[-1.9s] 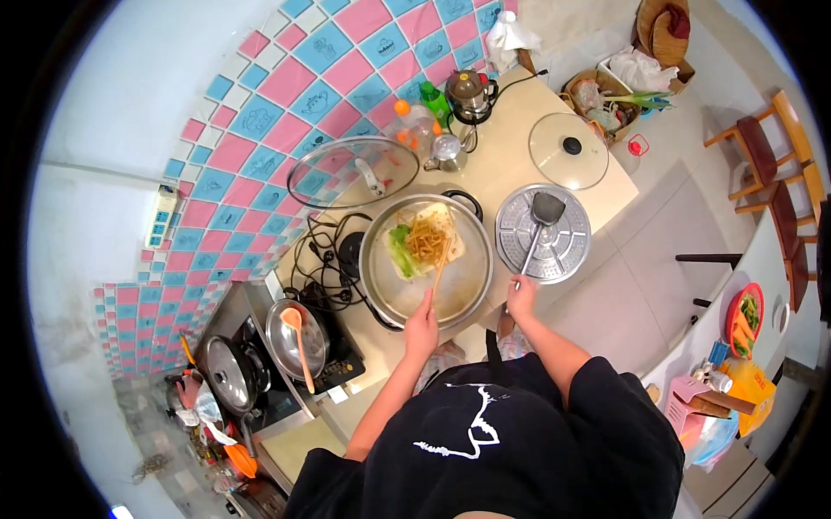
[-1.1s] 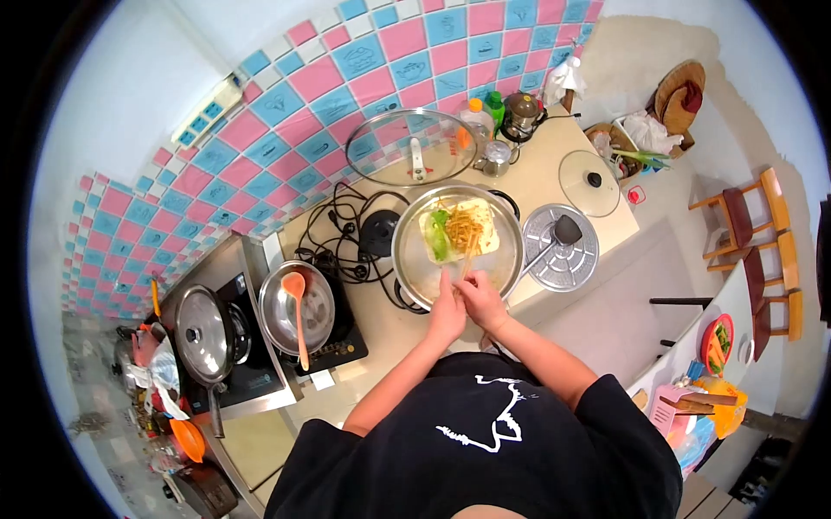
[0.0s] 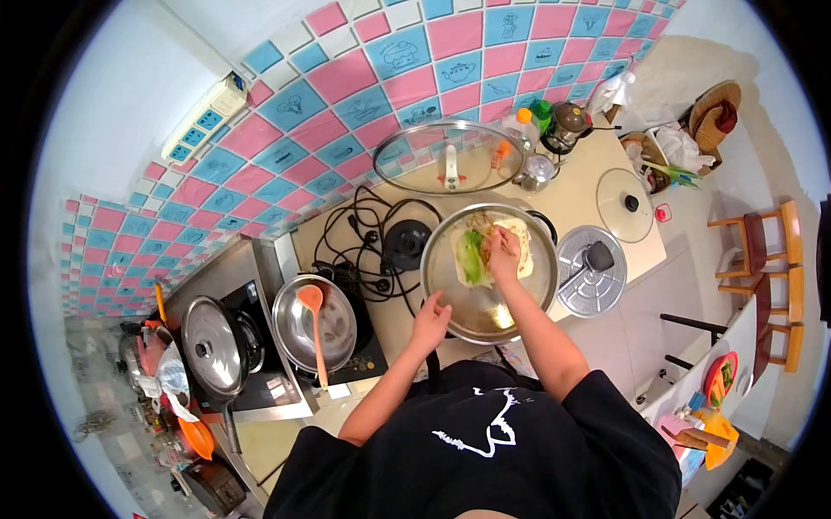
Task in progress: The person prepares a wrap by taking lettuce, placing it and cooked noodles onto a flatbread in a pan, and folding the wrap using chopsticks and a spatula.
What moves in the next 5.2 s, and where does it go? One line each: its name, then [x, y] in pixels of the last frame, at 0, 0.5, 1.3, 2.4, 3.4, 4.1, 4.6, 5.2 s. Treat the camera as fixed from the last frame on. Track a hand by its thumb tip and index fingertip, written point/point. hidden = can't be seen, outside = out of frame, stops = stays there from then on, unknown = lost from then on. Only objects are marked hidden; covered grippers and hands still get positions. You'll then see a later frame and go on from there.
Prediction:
wooden chopsticks: [495, 234] [520, 238] [513, 247] [510, 237] [527, 276] [518, 302] [526, 307] [519, 300]
left hand: [449, 308]/[439, 293] [453, 297]/[445, 283] [468, 298]/[461, 283] [488, 290]/[482, 274] [480, 296]/[473, 281] [484, 316]/[481, 303] stops
right hand: [495, 232]/[495, 229] [527, 232]/[522, 233] [516, 242]/[508, 246] [513, 237]/[509, 238] [527, 269]/[522, 271] [520, 305]/[520, 304] [532, 305]/[527, 305] [523, 300]/[521, 302]

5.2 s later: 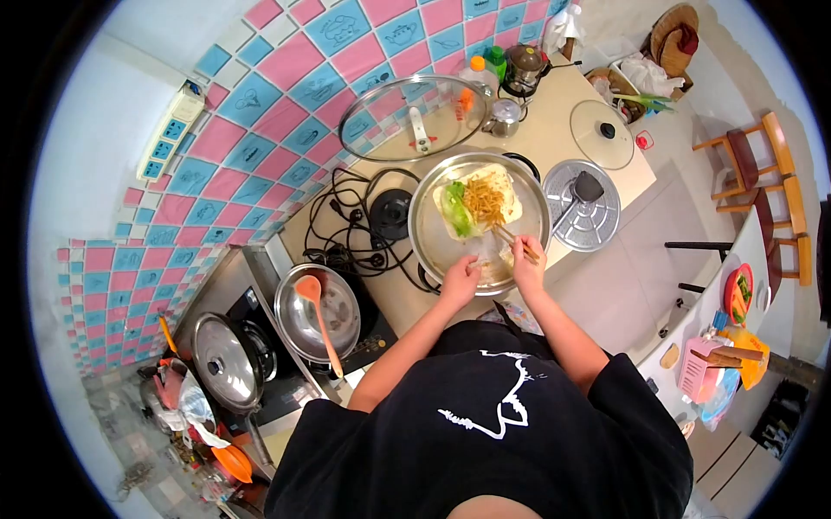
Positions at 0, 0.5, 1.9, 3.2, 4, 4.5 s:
wooden chopsticks: [513, 240] [533, 243] [522, 238] [545, 233] [525, 235] [547, 232]
left hand: [478, 269]/[475, 259] [509, 270]/[509, 255] [509, 273]/[505, 259] [503, 269]/[500, 259] [496, 268]/[493, 258] [495, 268]/[492, 258]
right hand: [517, 239]/[516, 242] [542, 235]/[535, 238] [526, 229]/[519, 231] [556, 226]/[547, 228] [526, 235]/[524, 234] [556, 223]/[547, 225]

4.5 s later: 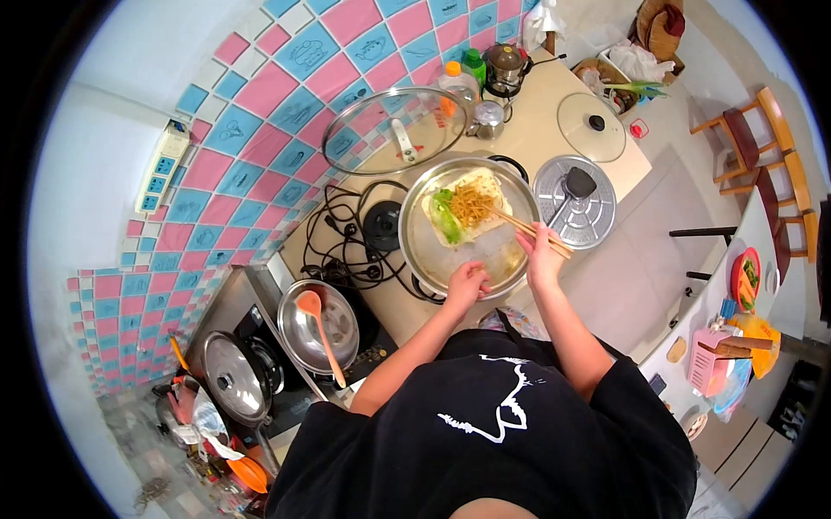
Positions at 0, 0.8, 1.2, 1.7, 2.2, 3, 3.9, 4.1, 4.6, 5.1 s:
wooden chopsticks: [534, 234] [516, 224] [484, 222] [537, 241] [529, 238] [529, 231] [527, 235] [528, 237] [545, 262] [503, 232]
left hand: [484, 273]/[482, 263] [478, 271]/[477, 260] [469, 268]/[469, 259] [451, 266]/[450, 256] [432, 263]/[431, 255] [439, 233]/[439, 225] [445, 243]/[442, 234] [453, 252]/[453, 250] [523, 257]/[533, 267] [509, 232]/[519, 236]
right hand: [542, 224]/[534, 226] [520, 215]/[516, 218] [490, 212]/[486, 216] [555, 237]/[550, 237] [548, 240]/[538, 240] [542, 225]/[537, 226] [542, 230]/[537, 231] [545, 232]/[540, 233] [551, 268]/[553, 262] [564, 254]/[562, 241]

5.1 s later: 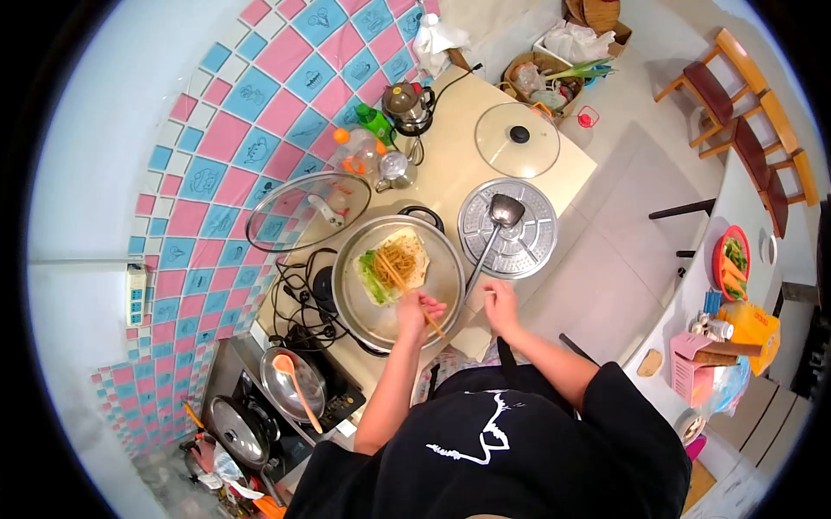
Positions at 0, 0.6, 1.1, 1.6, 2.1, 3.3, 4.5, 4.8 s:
wooden chopsticks: [409, 293] [383, 318] [372, 326] [382, 345] [392, 321] [371, 305] [462, 262] [480, 247]
metal spatula: [488, 248] [494, 236] [467, 291] [426, 297] [422, 297] [423, 280] [531, 270] [542, 259]
flatbread with lettuce and noodles: [392, 266] [392, 266] [392, 266] [393, 266] [394, 256] [395, 255] [504, 230] [515, 226]
left hand: [415, 291]/[427, 293] [389, 317]/[398, 321] [369, 329]/[372, 318] [387, 350]/[390, 338] [399, 333]/[397, 313] [375, 309]/[371, 293] [462, 273]/[463, 254] [480, 262]/[484, 246]
right hand: [484, 298]/[479, 285] [485, 275]/[485, 272] [512, 316]/[504, 299] [455, 315]/[452, 303] [449, 318]/[444, 304] [447, 301]/[440, 284] [556, 310]/[556, 289] [562, 291]/[562, 273]

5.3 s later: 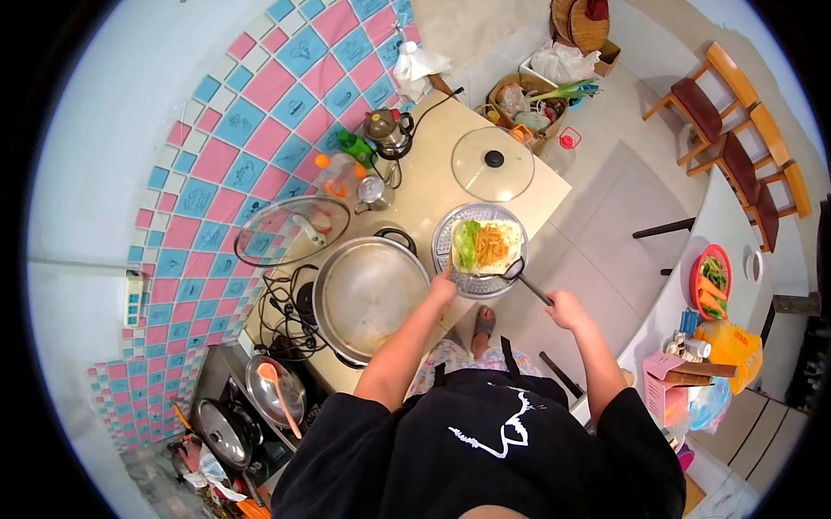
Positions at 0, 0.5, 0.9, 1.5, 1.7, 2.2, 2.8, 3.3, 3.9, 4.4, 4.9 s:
wooden chopsticks: [449, 266] [425, 286] [362, 301] [373, 304] [391, 300] [524, 291] [560, 285] [563, 286] [541, 275] stops
metal spatula: [526, 282] [541, 282] [409, 294] stops
left hand: [447, 286]/[452, 272] [426, 303]/[426, 281] [369, 313]/[365, 297] [380, 312]/[383, 307] [391, 297]/[400, 290] [511, 279]/[525, 284] [499, 271]/[500, 275] [495, 263]/[499, 261] [466, 270]/[465, 271] [448, 244]/[443, 240] [461, 250]/[451, 248]
right hand: [546, 310]/[547, 302] [560, 325]/[561, 312] [444, 330]/[441, 312] [431, 329]/[437, 314] [438, 325]/[442, 307] [531, 287]/[523, 290] [576, 284]/[564, 283] [580, 284]/[569, 285] [548, 270]/[541, 271] stops

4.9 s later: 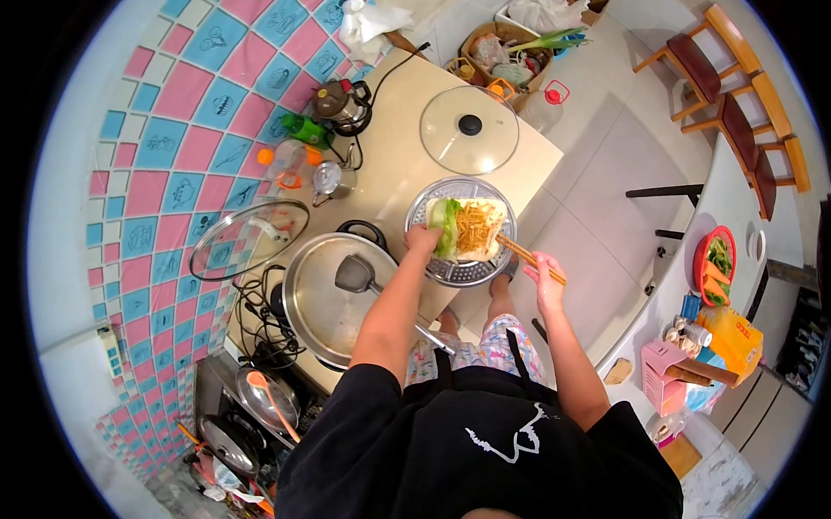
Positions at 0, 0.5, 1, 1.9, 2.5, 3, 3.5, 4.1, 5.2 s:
wooden chopsticks: [530, 258] [515, 259] [509, 258] [515, 253] [515, 261] [512, 262] [508, 262] [514, 262] [509, 251]
flatbread with lettuce and noodles: [465, 228] [465, 229] [467, 229] [477, 229] [480, 230] [482, 230] [485, 229] [488, 229] [481, 225]
perforated metal steamer tray: [461, 232] [461, 232] [461, 232] [461, 232] [461, 232] [461, 232] [461, 232] [461, 232] [444, 231]
left hand: [439, 232]/[428, 229] [444, 231]/[437, 213] [462, 228]/[447, 206] [448, 219]/[440, 209] [455, 230]/[447, 222] [452, 228]/[446, 222] [465, 232]/[453, 221] [467, 229]/[452, 220] [468, 227]/[460, 217]
right hand: [541, 257]/[534, 254] [521, 257]/[515, 255] [515, 258]/[510, 256] [526, 254]/[522, 251] [525, 258]/[520, 257] [522, 261]/[518, 257] [515, 258]/[512, 258] [513, 266]/[517, 260] [517, 250]/[511, 248]

